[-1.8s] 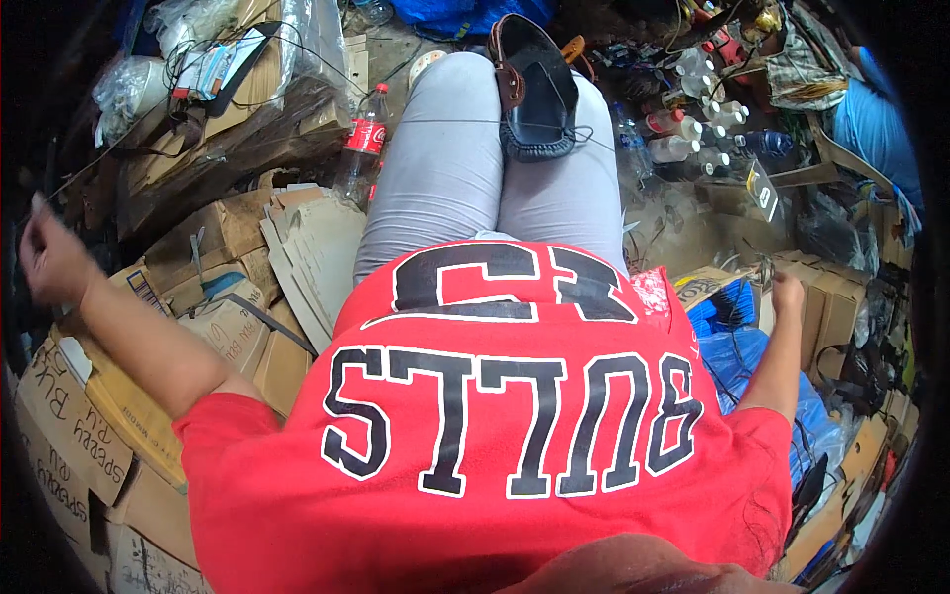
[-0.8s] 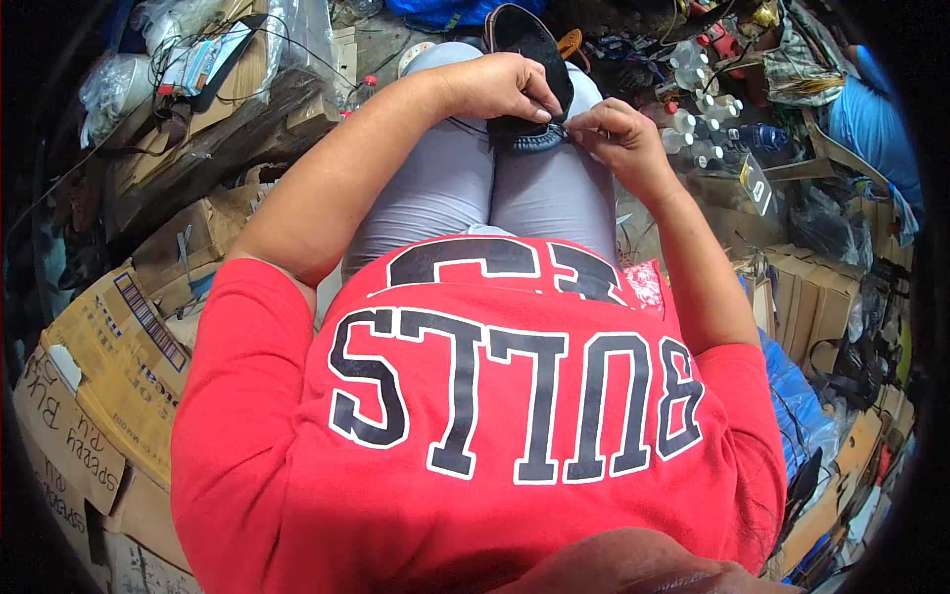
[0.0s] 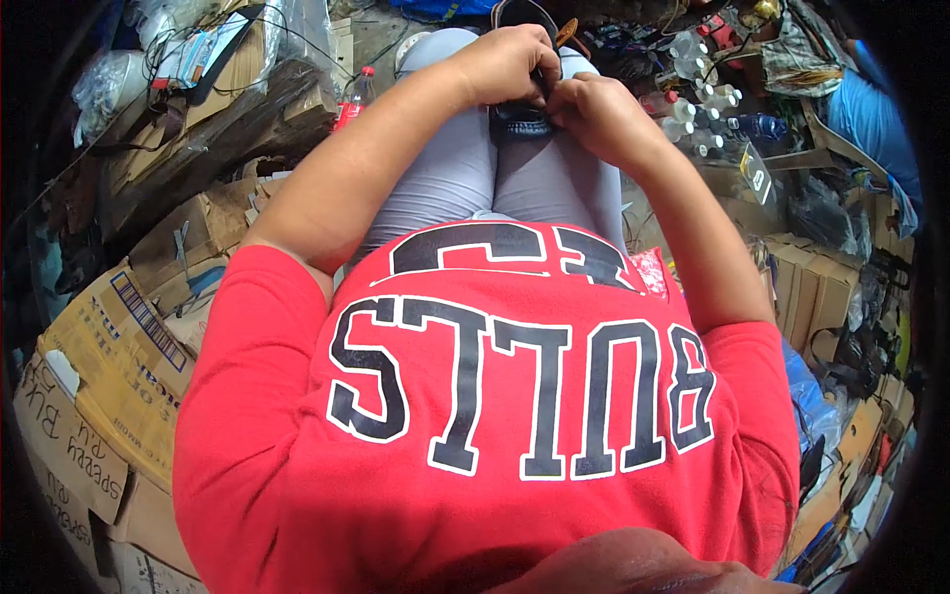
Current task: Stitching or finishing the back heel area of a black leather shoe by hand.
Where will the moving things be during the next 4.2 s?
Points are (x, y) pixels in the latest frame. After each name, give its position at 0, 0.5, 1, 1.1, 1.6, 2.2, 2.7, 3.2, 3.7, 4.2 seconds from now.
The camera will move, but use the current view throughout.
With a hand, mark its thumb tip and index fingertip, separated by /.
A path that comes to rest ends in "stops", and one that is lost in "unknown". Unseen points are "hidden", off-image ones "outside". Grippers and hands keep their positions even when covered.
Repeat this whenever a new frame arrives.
black leather shoe upper: (524, 71) (518, 73) (518, 73) (518, 73) (522, 69) (496, 47) (527, 52) (526, 71) (530, 69) (548, 71)
black stitching thread: (566, 112) (560, 103) (589, 120) (596, 124) (526, 93) (492, 87) (607, 107) (603, 118) (601, 128) (600, 135)
left hand: (536, 104)/(551, 84) (374, 98)/(353, 105) (303, 3)/(300, 41) (292, 16)/(299, 43) (517, 36)/(482, 21) (465, 20)/(454, 20) (583, 103)/(590, 84) (575, 112)/(572, 102) stops
right hand: (562, 117)/(549, 109) (810, 174)/(787, 123) (671, 191)/(677, 199) (697, 180)/(684, 175) (565, 95)/(567, 54) (545, 105)/(569, 110) (625, 107)/(625, 102) (690, 95)/(695, 82) (719, 141)/(717, 131) (596, 126)/(609, 122)

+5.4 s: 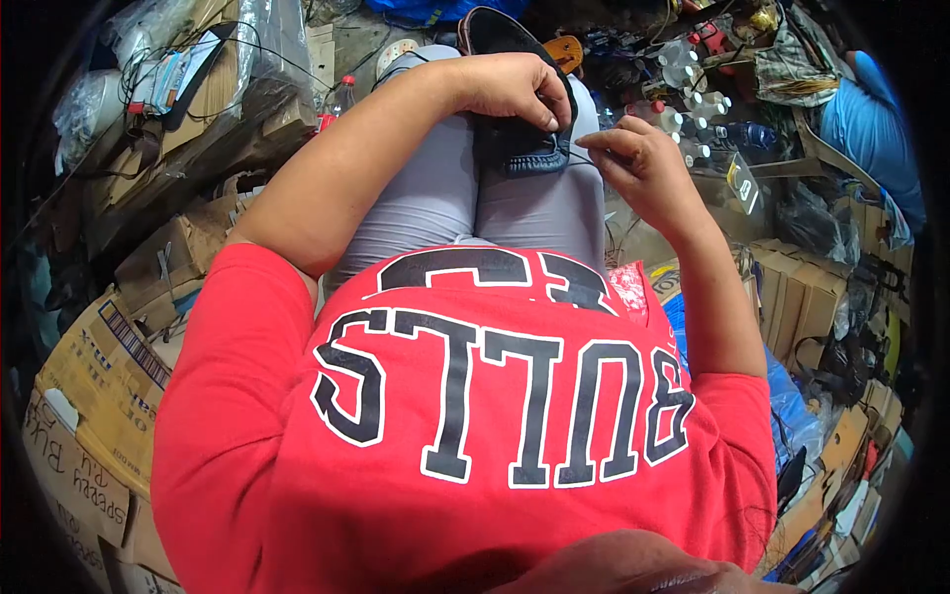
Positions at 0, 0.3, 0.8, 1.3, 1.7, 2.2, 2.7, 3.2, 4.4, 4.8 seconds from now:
black stitching thread: (579, 160) (580, 157) (577, 156) (561, 131) (542, 135) (559, 152) (563, 153) (566, 155) (557, 153) (546, 136)
steel sewing needle: (573, 144) (569, 140) (571, 142) (563, 143) (547, 144) (550, 140) (553, 140) (552, 141) hidden hidden
steel sewing needle: hidden hidden hidden hidden (513, 130) (531, 137) (531, 140) (533, 141) (536, 141) (520, 136)
left hand: (550, 133)/(558, 129) (550, 133)/(558, 130) (544, 139)/(562, 132) (481, 102)/(532, 84) (489, 140)/(506, 131) (499, 135)/(517, 132) (497, 135)/(514, 135) (502, 141)/(517, 139) (513, 141)/(524, 127) (493, 131)/(493, 122)
right hand: (600, 158)/(587, 145) (598, 147)/(584, 137) (591, 154)/(576, 140) (589, 169)/(572, 147) (588, 185)/(559, 153) (603, 152)/(563, 138) (601, 156)/(564, 140) (599, 157)/(564, 142) (576, 161)/(558, 141) (586, 163)/(556, 141)

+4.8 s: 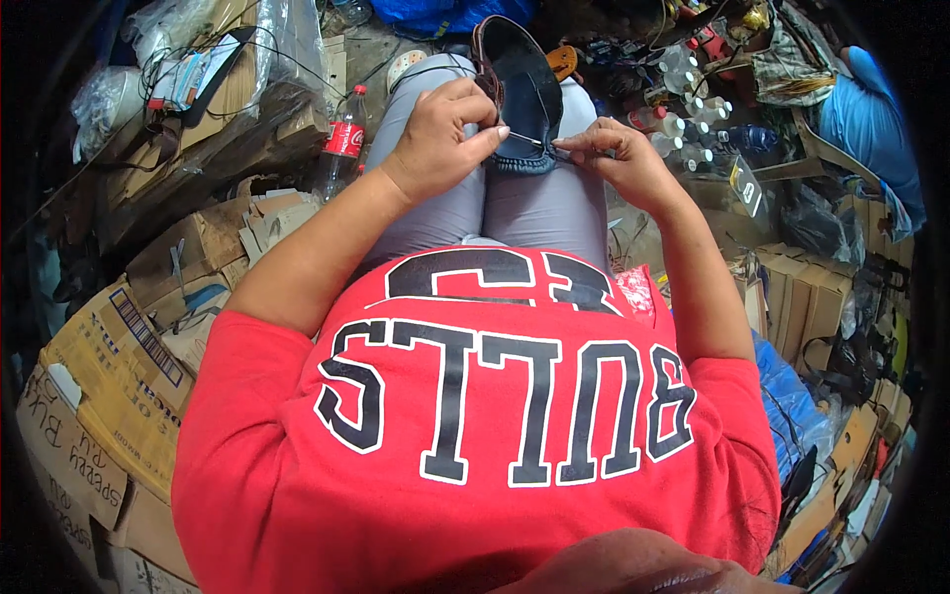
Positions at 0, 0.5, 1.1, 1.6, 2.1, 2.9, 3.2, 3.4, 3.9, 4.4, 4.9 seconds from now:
black stitching thread: (549, 137) (551, 137) (552, 139) (552, 139) (557, 144) (574, 151) (576, 151) (581, 151) (560, 142) (571, 151) (568, 143)
steel sewing needle: (524, 137) (527, 137) (534, 142) (534, 141) (550, 139) (575, 136) (579, 151) (609, 124) hidden hidden hidden
left hand: (499, 132)/(499, 124) (493, 128)/(504, 123) (505, 138)/(514, 134) (511, 138)/(526, 128) (538, 142)/(532, 127) (511, 131)/(504, 124) (529, 129)/(531, 123) (532, 138)/(537, 132) (519, 142)/(529, 138) (349, 132)/(355, 128) (412, 159)/(414, 155)
right hand: (589, 163)/(559, 142) (580, 160)/(560, 144) (578, 160)/(562, 145) (570, 161)/(559, 145) (564, 146)/(560, 134) (587, 140)/(589, 138) (599, 166)/(603, 163) (619, 129)/(627, 128) (576, 145)/(572, 141) (675, 141)/(673, 142) (618, 173)/(625, 174)

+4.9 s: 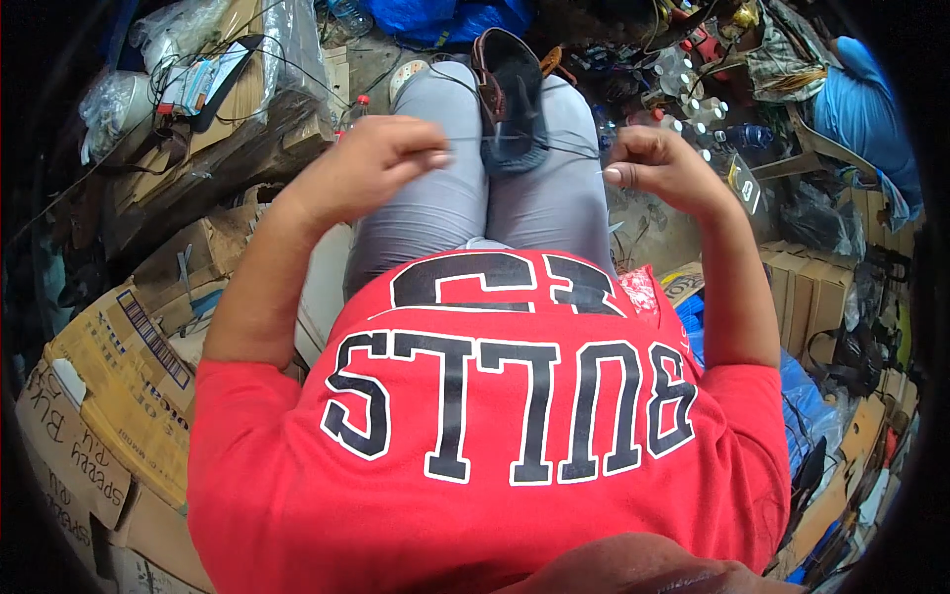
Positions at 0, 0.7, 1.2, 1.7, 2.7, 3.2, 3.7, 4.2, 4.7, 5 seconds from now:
black leather shoe upper: (512, 101) (512, 101) (519, 103) (521, 104) (520, 101) (509, 104) (509, 104) (509, 104) (513, 106) (491, 99)
black stitching thread: (572, 146) (573, 151) (569, 154) (566, 158) (547, 138) (566, 141) (573, 126) (584, 137) (522, 117) (487, 117)
left hand: (423, 161)/(425, 157) (492, 124)/(504, 92) (546, 139)/(545, 128) (533, 147)/(555, 141) (514, 142)/(519, 110) (409, 118)/(391, 125) (377, 30)/(378, 78) (315, 59)/(340, 71) (499, 69)/(468, 52) (470, 71)/(447, 57)
right hand: (620, 174)/(627, 175) (632, 144)/(624, 131) (594, 149)/(575, 140) (582, 162)/(566, 150) (572, 153)/(566, 150) (810, 217)/(791, 154) (650, 196)/(665, 209) (727, 205)/(709, 206) (547, 120)/(557, 81) (532, 121)/(535, 86)

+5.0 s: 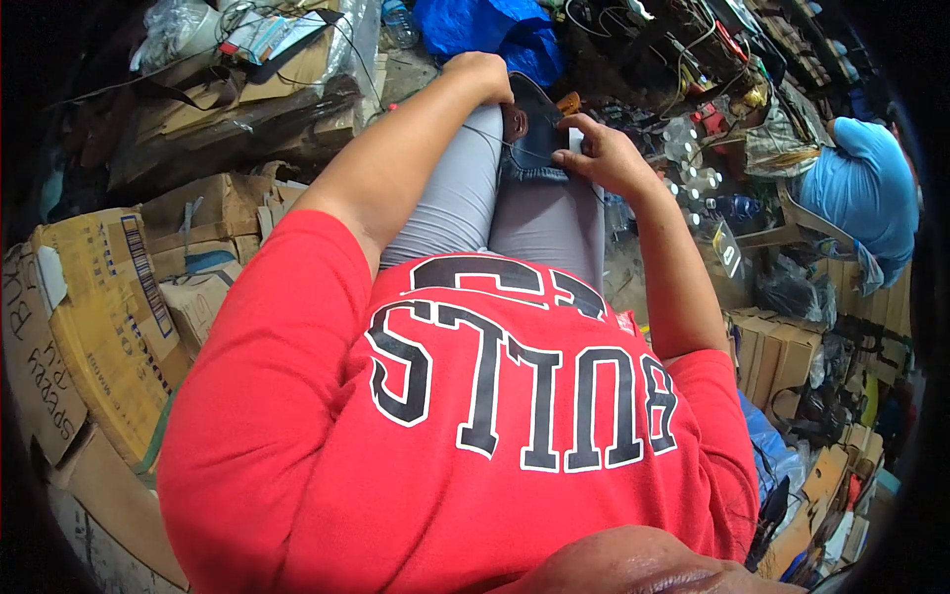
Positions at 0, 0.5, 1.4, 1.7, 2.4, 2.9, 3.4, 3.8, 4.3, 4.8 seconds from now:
black leather shoe upper: (534, 129) (502, 104) (567, 129) (560, 126) stops
black stitching thread: (512, 148) (481, 142) (580, 182) (591, 202) stops
steel sewing needle: hidden hidden hidden (620, 191) (582, 176) (583, 179) (584, 174) (581, 175) (575, 173) hidden
left hand: (508, 104)/(489, 87) (463, 73)/(448, 65) (577, 168)/(577, 156) (573, 165)/(566, 153) (564, 163)/(572, 161) stops
right hand: (559, 158)/(566, 129) (530, 151)/(541, 135) (578, 183)/(598, 187) (627, 210)/(634, 225) (602, 188)/(592, 179) (605, 191)/(596, 180) (605, 187)/(597, 176) (600, 186)/(594, 175) (594, 183)/(582, 169) (583, 184)/(579, 171)

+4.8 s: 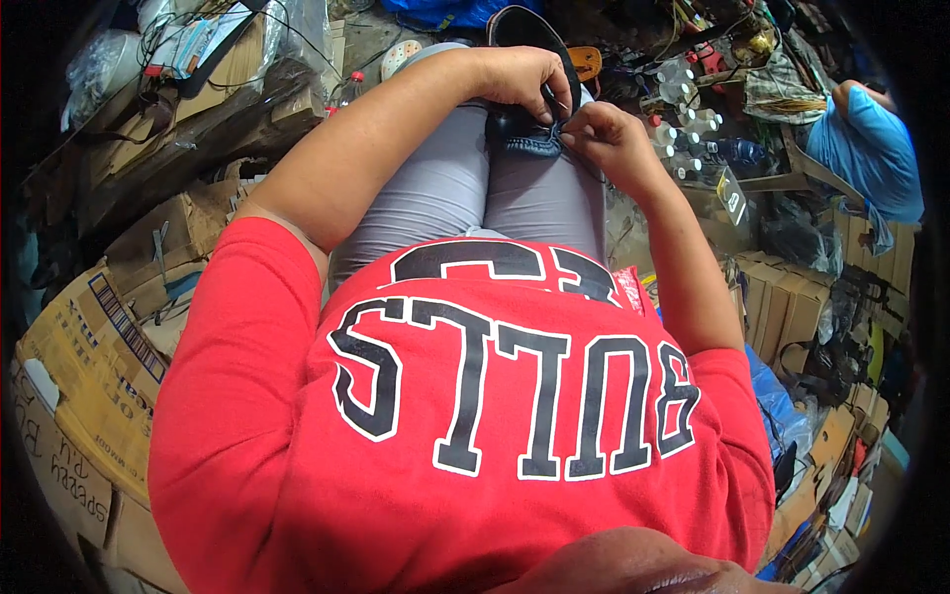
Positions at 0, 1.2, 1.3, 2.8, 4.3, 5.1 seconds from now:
black stitching thread: (585, 165) (544, 128) (543, 128) (568, 150) (572, 150) (561, 153)
left hand: (543, 124)/(563, 118) (502, 129)/(506, 124) (503, 128)/(508, 123) (522, 124)/(533, 122) (517, 126)/(534, 125) (518, 138)/(520, 130)
right hand: (572, 139)/(566, 126) (582, 171)/(558, 139) (583, 170)/(559, 139) (596, 153)/(562, 131) (581, 149)/(562, 131) (575, 160)/(558, 137)

